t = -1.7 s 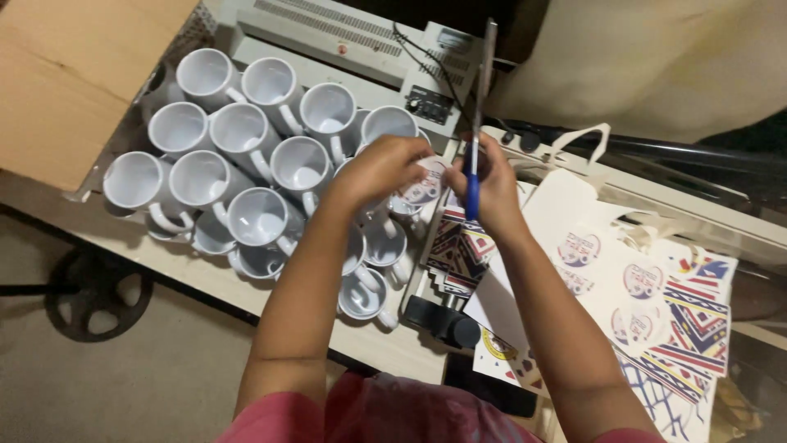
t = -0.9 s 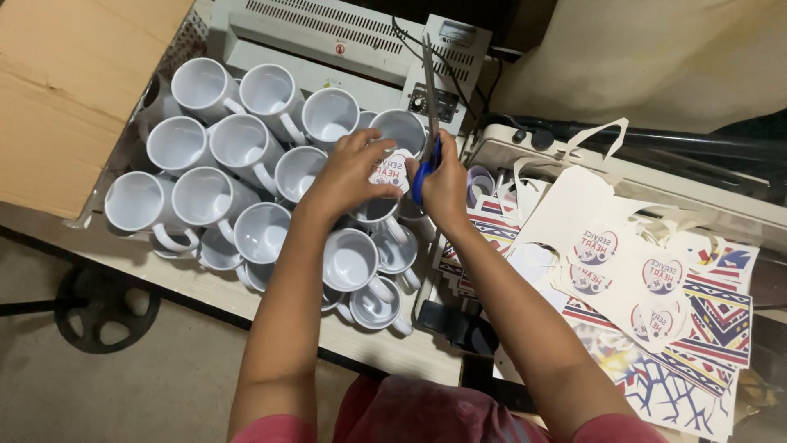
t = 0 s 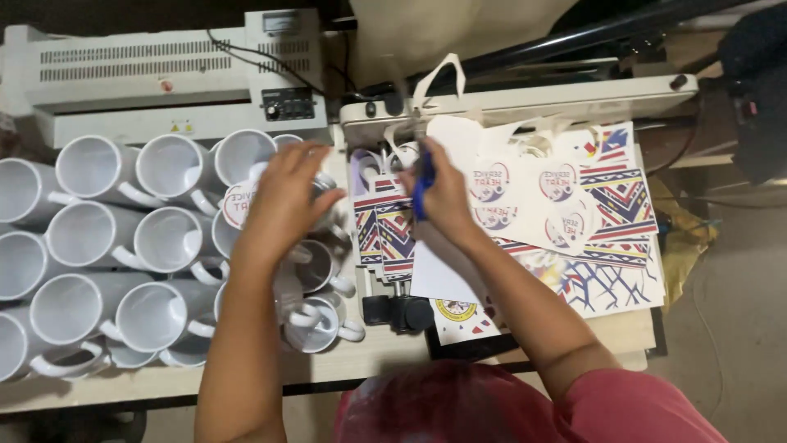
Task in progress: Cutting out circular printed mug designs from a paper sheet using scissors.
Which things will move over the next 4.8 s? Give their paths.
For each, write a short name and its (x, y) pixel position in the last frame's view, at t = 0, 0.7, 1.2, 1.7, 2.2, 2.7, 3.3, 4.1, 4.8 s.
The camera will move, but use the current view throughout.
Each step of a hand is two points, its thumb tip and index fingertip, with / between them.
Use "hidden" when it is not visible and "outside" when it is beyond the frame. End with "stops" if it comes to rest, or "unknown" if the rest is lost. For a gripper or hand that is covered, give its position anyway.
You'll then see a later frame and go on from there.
blue-handled scissors: (419, 150) (527, 149) (559, 126) (508, 138) (547, 106) (542, 110) (538, 119) (457, 209) (467, 196)
paper piece with one heart logo: (456, 141) (456, 160) (459, 180) (455, 204) (432, 130) (467, 151) (445, 161) (427, 133) (437, 138)
left hand: (339, 196)/(322, 147) (437, 156)/(437, 147) (415, 165)/(431, 151) (456, 194)/(452, 197) (403, 151)/(417, 145) (363, 148)/(368, 131) (413, 172)/(414, 170) (398, 163)/(399, 160) (408, 162)/(407, 155)
right hand: (400, 176)/(420, 139) (499, 161)/(509, 145) (519, 148)/(537, 113) (488, 176)/(494, 127) (496, 142)/(533, 92) (514, 155)/(517, 105) (498, 174)/(504, 119) (469, 247)/(426, 205) (474, 236)/(439, 183)

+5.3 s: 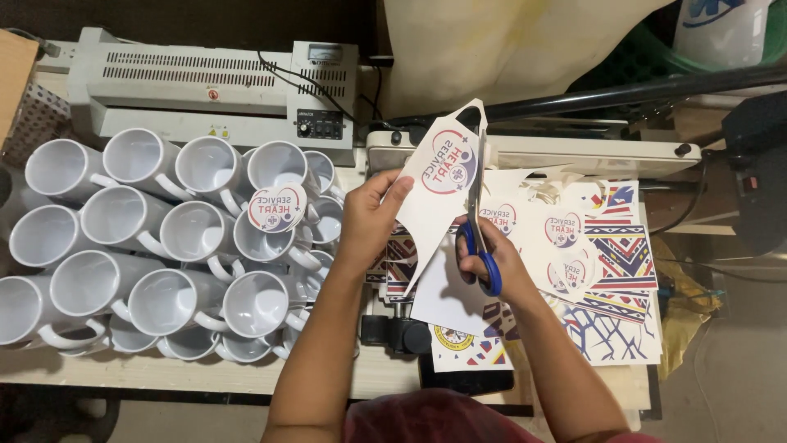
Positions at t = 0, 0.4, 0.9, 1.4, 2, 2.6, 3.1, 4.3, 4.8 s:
blue-handled scissors: (476, 215) (484, 222) (489, 229) (496, 233) (496, 231) (503, 222) (489, 232) stops
paper piece with one heart logo: (443, 172) (445, 183) (442, 193) (439, 206) (438, 213) (449, 170) (435, 162) (439, 166) (446, 176)
left hand: (409, 180)/(415, 175) (413, 188)/(420, 182) (411, 191)/(419, 190) (411, 193)/(417, 197) (412, 195)/(419, 190) (407, 187)/(407, 176) (433, 176)/(435, 170) (424, 174)/(423, 180) (429, 173)/(426, 180)
right hand: (462, 262)/(458, 222) (488, 268)/(463, 221) (484, 279)/(474, 232) (499, 281)/(482, 235) (513, 283)/(482, 234) (503, 271)/(484, 228) (493, 282)/(470, 234) (504, 286)/(473, 231) (514, 295)/(470, 238)

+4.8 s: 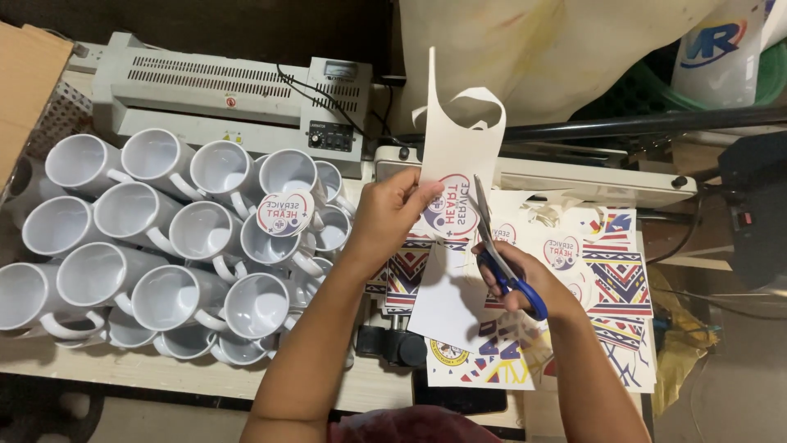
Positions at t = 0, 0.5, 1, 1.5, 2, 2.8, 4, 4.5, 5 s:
paper piece with one heart logo: (455, 191) (464, 199) (461, 204) (458, 210) (447, 220) (431, 233) (437, 213) stops
left hand: (439, 187)/(436, 193) (447, 193)/(442, 196) (445, 196)/(439, 199) (442, 199)/(434, 207) (440, 202)/(421, 214) (440, 195)/(436, 197) (437, 213)/(443, 211) (434, 213)/(436, 212) (435, 216)/(437, 213)
right hand: (515, 309)/(473, 253) (515, 302)/(465, 253) (490, 272)/(451, 253) (502, 300)/(458, 246) (490, 305)/(466, 249) (489, 305)/(466, 253) (492, 304)/(468, 254) (490, 306)/(467, 257) (491, 302)/(463, 252)

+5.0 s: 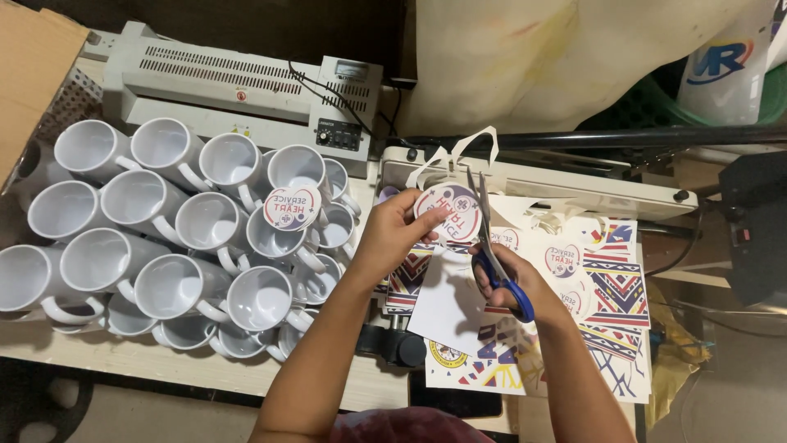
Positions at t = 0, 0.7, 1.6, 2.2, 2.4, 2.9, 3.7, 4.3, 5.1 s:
blue-handled scissors: (486, 246) (482, 240) (472, 204) (338, 168) (340, 170) (337, 177) (556, 218) (560, 227) (527, 174)
paper piece with one heart logo: (448, 213) (445, 199) (398, 219) (299, 214) (303, 211) (315, 213) (296, 207) stops
paper strip printed with heart logos: (530, 247) (530, 247) (530, 247) (530, 247) (530, 247) (530, 247) (510, 236) (513, 264) (413, 191)
left hand: (445, 214)/(446, 212) (438, 211)/(443, 211) (376, 214)/(379, 208) (284, 202)/(291, 191) (294, 191)/(297, 186) (318, 238)/(313, 179) (491, 245)/(494, 226) (499, 225)/(499, 216) (345, 211)/(345, 201)
right hand: (497, 302)/(469, 253) (479, 291)/(464, 247) (446, 253)/(445, 202) (316, 195)/(330, 168) (315, 198)/(333, 170) (315, 199)/(333, 175) (528, 228)/(551, 213) (532, 234)/(558, 217) (482, 190)/(509, 164)

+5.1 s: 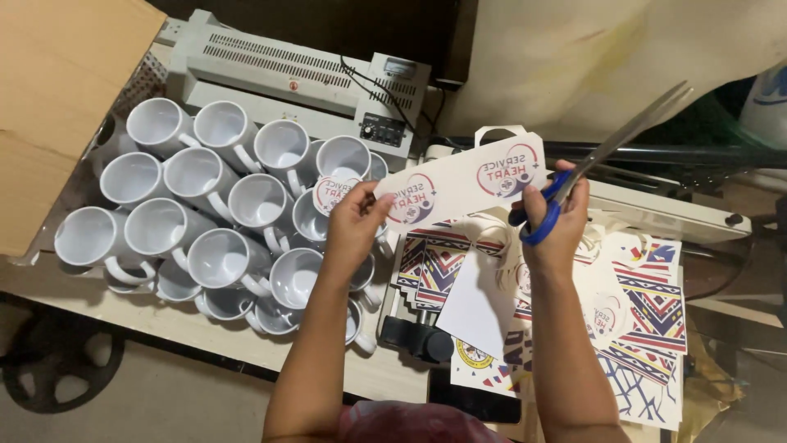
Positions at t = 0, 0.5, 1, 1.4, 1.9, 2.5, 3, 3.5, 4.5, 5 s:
blue-handled scissors: (575, 176) (476, 232) (453, 236) (459, 238) (462, 239) (469, 244) (474, 241) (483, 238) (500, 228) (513, 229)
paper strip printed with heart logos: (457, 185) (441, 138) (457, 137) (470, 137) (479, 138) (482, 144) (496, 158) (500, 169) (467, 186) (473, 185)
left hand: (390, 198)/(390, 189) (395, 180)/(398, 178) (419, 186)/(422, 186) (427, 189)/(429, 190) (431, 191)/(433, 192) (431, 191)/(431, 190) (437, 185)/(438, 181) (442, 188)/(445, 184) (460, 171)/(459, 166) (453, 166)/(460, 167)
right hand: (528, 188)/(556, 165) (471, 273)/(465, 228) (459, 280)/(434, 233) (461, 277)/(438, 236) (460, 282)/(442, 240) (449, 281)/(451, 244) (468, 283)/(457, 240) (468, 278)/(465, 239) (501, 278)/(482, 232) (511, 280)/(498, 242)

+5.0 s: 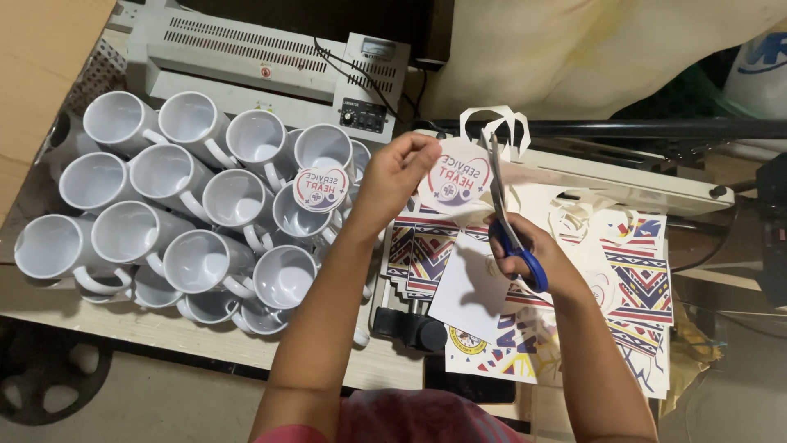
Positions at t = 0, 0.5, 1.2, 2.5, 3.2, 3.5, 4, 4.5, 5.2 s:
blue-handled scissors: (502, 215) (505, 207) (509, 219) (502, 225) (498, 227) (486, 218) (472, 218) (497, 218) (527, 178)
paper strip printed with heart logos: (457, 176) (467, 163) (475, 169) (476, 184) (474, 194) (454, 187) (434, 189) (464, 185) (453, 207)
left hand: (437, 153)/(444, 152) (455, 183)/(465, 183) (449, 178)/(456, 180) (456, 180)/(463, 187) (455, 189)/(460, 196) (434, 178)/(442, 183) (415, 174)/(418, 173) (445, 192)/(448, 190) (430, 192)/(434, 180)
right hand: (501, 269)/(486, 228) (512, 264)/(481, 213) (520, 277)/(491, 228) (522, 278)/(478, 233) (520, 271)/(469, 224) (496, 270)/(467, 229) (483, 274)/(456, 225) (498, 267)/(479, 223) (482, 218)/(500, 172)

